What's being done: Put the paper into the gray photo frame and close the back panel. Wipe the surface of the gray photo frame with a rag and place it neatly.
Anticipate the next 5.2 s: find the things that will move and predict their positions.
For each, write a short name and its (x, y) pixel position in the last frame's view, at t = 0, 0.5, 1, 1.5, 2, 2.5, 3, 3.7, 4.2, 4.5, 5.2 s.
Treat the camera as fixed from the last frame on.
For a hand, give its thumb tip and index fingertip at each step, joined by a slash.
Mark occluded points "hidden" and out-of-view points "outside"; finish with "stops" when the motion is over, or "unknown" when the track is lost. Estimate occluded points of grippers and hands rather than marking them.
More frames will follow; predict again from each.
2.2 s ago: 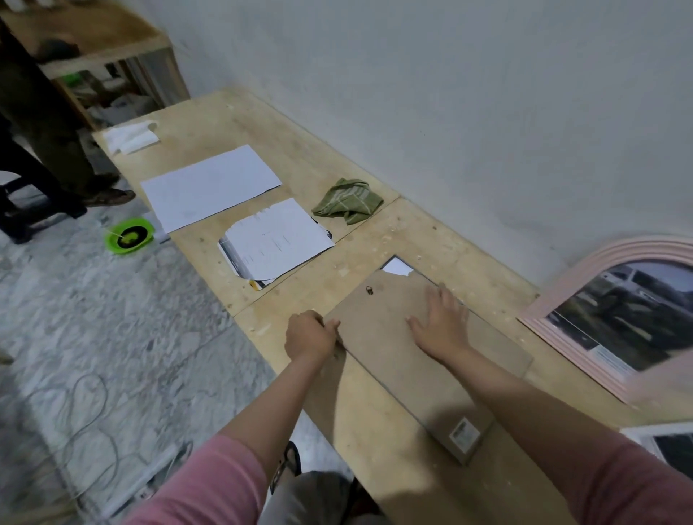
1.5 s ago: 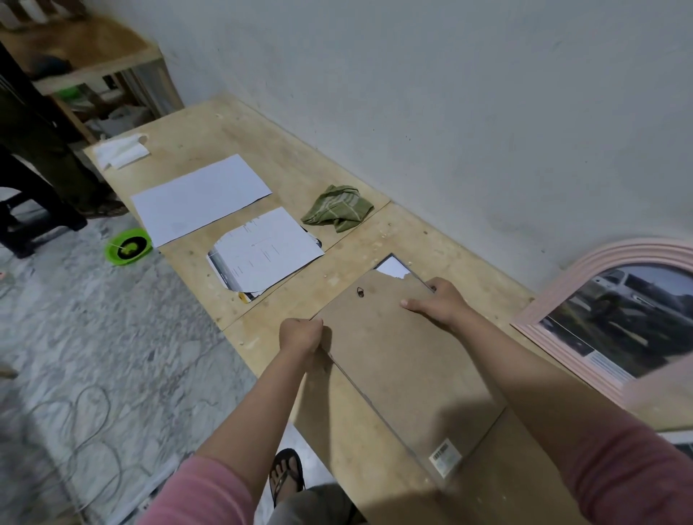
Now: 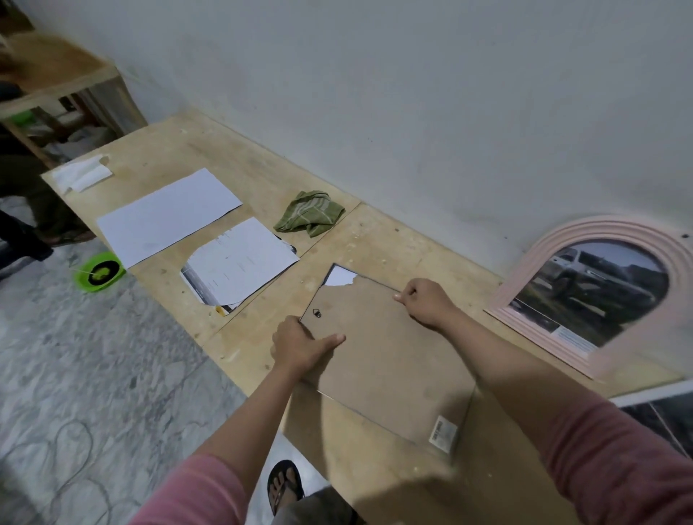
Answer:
gray photo frame: (383, 357) (379, 358) (379, 358) (379, 358) (379, 358) (387, 358) (384, 353) (415, 321) (471, 339) (454, 316) (331, 248)
left hand: (343, 332)/(307, 330) (362, 353)/(348, 318) (367, 355)/(355, 319) (446, 364)/(446, 325) (418, 351)/(409, 318) (332, 309)/(317, 309) (324, 303)/(322, 307) (390, 262)/(390, 277) (393, 291)/(392, 304) (361, 278)/(376, 305) (242, 220)/(260, 239)
right hand: (395, 295)/(410, 304) (396, 376)/(410, 347) (410, 365)/(440, 347) (466, 350)/(480, 344) (475, 370)/(482, 353) (428, 388)/(454, 381) (417, 386)/(447, 389) (356, 320)/(358, 317) (574, 326)/(560, 321) (584, 370)/(551, 354) (426, 269)/(407, 266)

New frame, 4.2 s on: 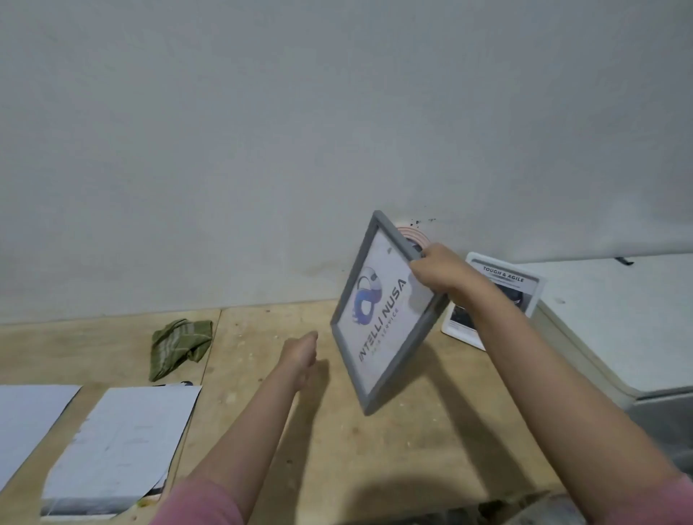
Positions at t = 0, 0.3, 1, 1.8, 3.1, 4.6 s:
gray photo frame: (384, 311) (361, 318) (238, 346) (36, 398) (220, 293) (220, 290)
green checked rag: (180, 345) (180, 345) (180, 343) (180, 339) (173, 248) (306, 269)
left hand: (317, 333)/(320, 343) (287, 342)/(310, 352) (134, 377)/(164, 383) outside (115, 317)/(138, 328) (115, 313)/(140, 326)
right hand: (416, 266)/(411, 269) (430, 290)/(415, 294) (318, 313)/(305, 319) (188, 350)/(171, 340) (199, 256)/(171, 233) (328, 280)/(308, 257)

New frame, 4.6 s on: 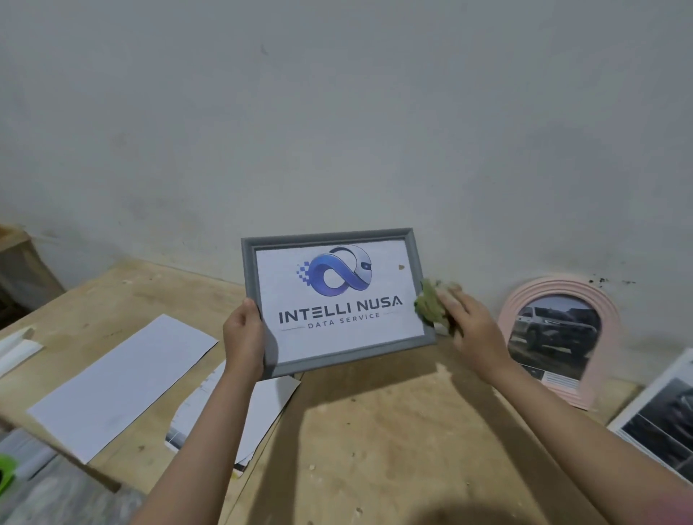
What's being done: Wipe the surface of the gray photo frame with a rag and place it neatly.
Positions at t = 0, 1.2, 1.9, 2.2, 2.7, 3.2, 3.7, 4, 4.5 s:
gray photo frame: (338, 301) (371, 315) (367, 310) (367, 310) (346, 305) (360, 311) (336, 305) (333, 288) (353, 327)
green checked rag: (432, 304) (400, 245) (429, 258) (428, 284) (435, 277) (430, 263) (430, 321) (462, 291) (338, 255)
left hand: (248, 298)/(263, 317) (285, 301)/(291, 326) (280, 295)/(284, 321) (289, 294)/(296, 320) (263, 295)/(270, 321) (271, 297)/(270, 323) (254, 307)/(264, 331) (240, 306)/(259, 324) (290, 305)/(287, 332)
right hand: (454, 323)/(438, 289) (422, 267)/(409, 232) (444, 291)/(433, 247) (439, 308)/(435, 295) (448, 274)/(438, 279) (431, 301)/(439, 257) (441, 345)/(433, 317) (475, 309)/(474, 284) (347, 283)/(335, 234)

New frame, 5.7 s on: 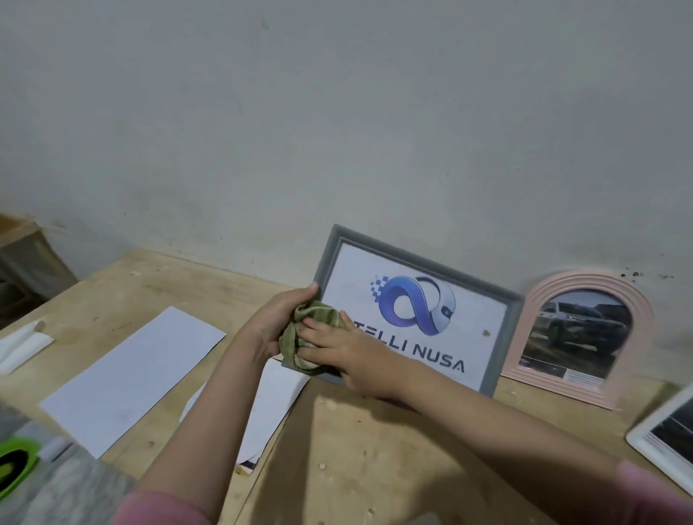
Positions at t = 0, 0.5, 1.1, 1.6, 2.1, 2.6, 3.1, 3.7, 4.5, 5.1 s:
gray photo frame: (409, 320) (389, 304) (403, 315) (349, 326) (337, 327) (324, 313) (286, 266) (205, 334) (264, 343) (408, 303)
green checked rag: (309, 337) (316, 359) (338, 272) (419, 278) (384, 273) (404, 365) (370, 376) (320, 298) (312, 303) (312, 303)
left hand: (320, 287)/(325, 314) (300, 281)/(314, 296) (301, 298)/(313, 321) (253, 318)/(264, 342) (247, 319)/(249, 345) (242, 308)/(248, 337) (196, 291)/(202, 308) (115, 323)/(126, 335) (200, 324)/(194, 337) (338, 283)/(343, 285)
right hand: (333, 359)/(298, 345) (351, 382)/(312, 371) (361, 310)/(327, 274) (433, 313)/(418, 267) (406, 311)/(377, 269) (419, 382)/(407, 372) (387, 381)/(376, 360) (330, 314)/(312, 294) (355, 328)/(340, 339) (500, 306)/(495, 304)

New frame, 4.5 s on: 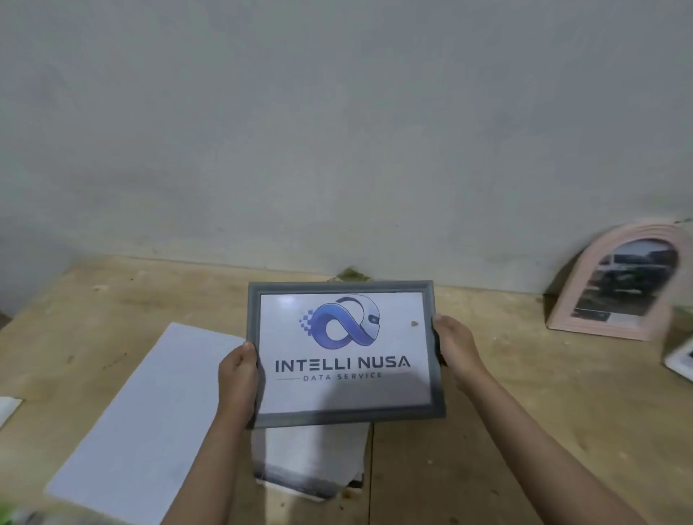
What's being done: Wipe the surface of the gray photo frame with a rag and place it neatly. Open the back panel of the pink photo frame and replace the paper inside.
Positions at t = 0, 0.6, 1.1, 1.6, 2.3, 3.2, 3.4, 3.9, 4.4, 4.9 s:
gray photo frame: (343, 353) (483, 279) (475, 265) stops
pink arched photo frame: (620, 281) (620, 281) (620, 281) (620, 281) (620, 281) (619, 282) (636, 283) outside (669, 383) (615, 453)
arched brown back panel: hidden hidden hidden hidden hidden hidden hidden hidden (675, 382) (618, 453)
arched car brochure paper: (625, 284) (625, 284) (625, 284) (625, 284) (625, 284) (620, 284) (637, 287) outside hidden hidden
left hand: (250, 345)/(252, 363) (395, 266)/(399, 268) (398, 262)/(399, 265) (398, 263)/(390, 263) (509, 278)/(502, 278) (577, 264)/(567, 260) (583, 267)/(579, 265) (595, 278)/(599, 311) (568, 381)/(577, 382) (537, 433)/(545, 434)
right hand: (437, 316)/(424, 331) (581, 269)/(569, 268) (557, 262)/(551, 262) (556, 266)/(546, 263) (647, 297)/(646, 292) (685, 277)/(677, 278) outside outside outside outside/(686, 455)

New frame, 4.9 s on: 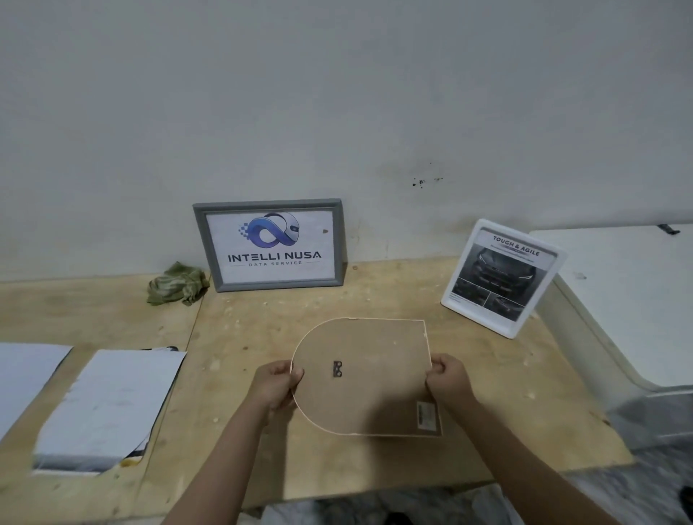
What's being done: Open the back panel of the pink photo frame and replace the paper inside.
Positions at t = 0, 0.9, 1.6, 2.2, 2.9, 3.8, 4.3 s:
pink arched photo frame: (366, 378) (372, 389) (375, 386) (371, 392) stops
arched brown back panel: (366, 377) (370, 387) (372, 383) (364, 386) (461, 379) (497, 395) (528, 405)
left hand: (301, 374)/(307, 374) (311, 375)/(323, 369) (309, 377)/(309, 387) (295, 381)/(298, 393) (394, 381)/(401, 385) (466, 397)/(457, 393) (418, 384)/(400, 375)
right hand: (434, 376)/(422, 368) (427, 374)/(421, 376) (433, 373)/(427, 359) (419, 375)/(418, 364) (529, 372)/(532, 364) (565, 407)/(566, 399) (470, 377)/(463, 356)

